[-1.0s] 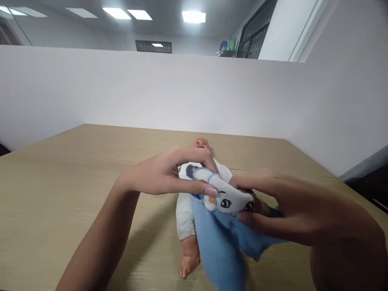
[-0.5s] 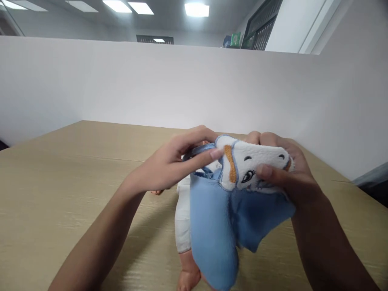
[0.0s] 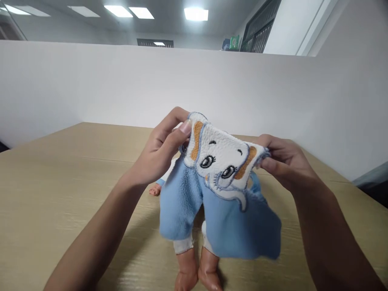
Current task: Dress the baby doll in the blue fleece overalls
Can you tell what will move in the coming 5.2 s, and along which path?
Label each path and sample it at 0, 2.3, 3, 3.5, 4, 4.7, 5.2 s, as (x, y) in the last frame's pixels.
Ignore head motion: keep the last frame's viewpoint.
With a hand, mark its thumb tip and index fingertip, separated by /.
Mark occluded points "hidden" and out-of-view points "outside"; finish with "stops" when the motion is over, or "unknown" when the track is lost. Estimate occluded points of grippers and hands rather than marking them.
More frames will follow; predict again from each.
blue fleece overalls: (215, 192) (220, 202) (213, 198) (224, 196) (214, 250) (199, 238) (194, 256)
left hand: (192, 124)/(192, 136) (193, 163)/(201, 154) (197, 160)/(202, 156) (192, 208)/(210, 181) (208, 282)/(203, 261) (184, 232)/(187, 225) (178, 263)/(179, 249)

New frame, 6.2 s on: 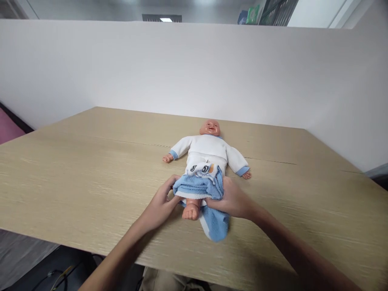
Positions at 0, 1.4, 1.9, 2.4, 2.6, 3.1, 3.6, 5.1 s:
blue fleece overalls: (203, 192) (225, 202) (220, 200) (227, 201) (224, 198) (221, 190) (225, 217) (218, 193)
left hand: (187, 188)/(189, 186) (216, 199)/(224, 198) (216, 204)/(226, 202) (208, 210)/(226, 205) (212, 202)/(224, 199) (212, 203)/(231, 192) (225, 206)/(232, 201) (216, 201)/(217, 187)
right hand: (205, 199)/(202, 192) (237, 187)/(223, 179) (236, 184)/(224, 182) (252, 197)/(230, 195) (243, 195)/(230, 196) (241, 201)/(224, 185) (222, 222)/(227, 208) (235, 201)/(233, 190)

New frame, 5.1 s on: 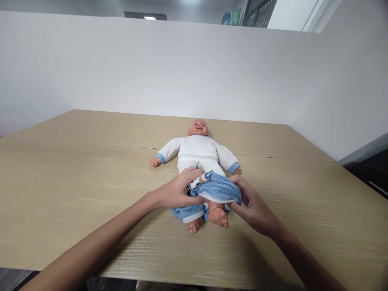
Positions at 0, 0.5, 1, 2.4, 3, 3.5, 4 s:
blue fleece overalls: (209, 192) (204, 190) (202, 198) (198, 187) (196, 178) (196, 184) (196, 183)
baby doll in white outfit: (198, 159) (198, 159) (198, 163) (198, 167) (197, 163) (197, 167) (196, 168)
left hand: (207, 201)/(207, 187) (189, 183)/(187, 177) (182, 181)/(186, 178) (183, 162)/(187, 163) (179, 152)/(178, 160) (176, 159)/(177, 161) (179, 159)/(183, 157)
right hand: (225, 200)/(224, 189) (219, 175)/(221, 175) (217, 178)/(214, 179) (215, 165)/(211, 166) (216, 156)/(214, 161) (215, 160)/(215, 167) (218, 159)/(216, 155)

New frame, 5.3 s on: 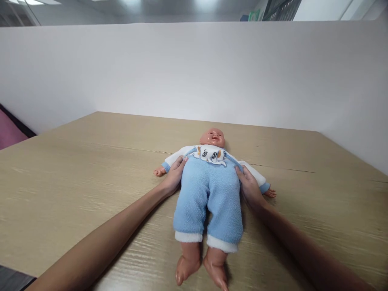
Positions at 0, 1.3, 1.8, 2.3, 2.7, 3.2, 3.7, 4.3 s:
left hand: (189, 157)/(193, 159) (190, 161)/(192, 159) (191, 168)/(192, 174) (188, 163)/(190, 166) (184, 159)/(191, 161) (190, 163)/(194, 162) (185, 157)/(182, 166) (183, 158)/(182, 156)
right hand: (236, 167)/(231, 166) (238, 171)/(230, 175) unknown

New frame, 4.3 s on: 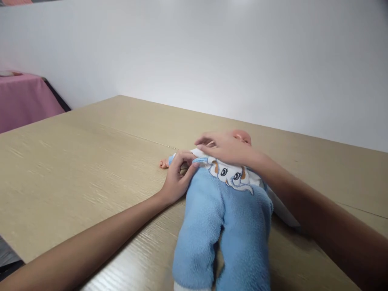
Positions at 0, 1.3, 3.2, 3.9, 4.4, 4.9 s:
blue fleece overalls: (224, 214) (224, 215) (219, 207) (220, 208) stops
left hand: (197, 164)/(197, 162) (191, 156)/(190, 157) unknown
right hand: (199, 147)/(196, 147) (207, 157)/(208, 164) (218, 156)/(214, 152) (223, 163)/(223, 159) (266, 197)/(272, 179) (293, 218)/(297, 204)

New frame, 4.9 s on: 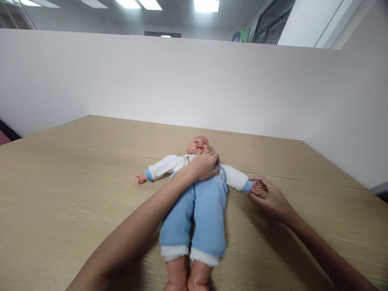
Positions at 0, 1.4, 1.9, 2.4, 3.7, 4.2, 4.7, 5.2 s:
left hand: (220, 169)/(219, 164) (218, 160)/(215, 159) (212, 156)/(211, 153) (216, 162)/(215, 160) (174, 175)/(172, 181) (174, 173)/(170, 180) (176, 171)/(174, 173) (215, 168)/(213, 160)
right hand: (247, 192)/(249, 182) (224, 164)/(220, 167) unknown

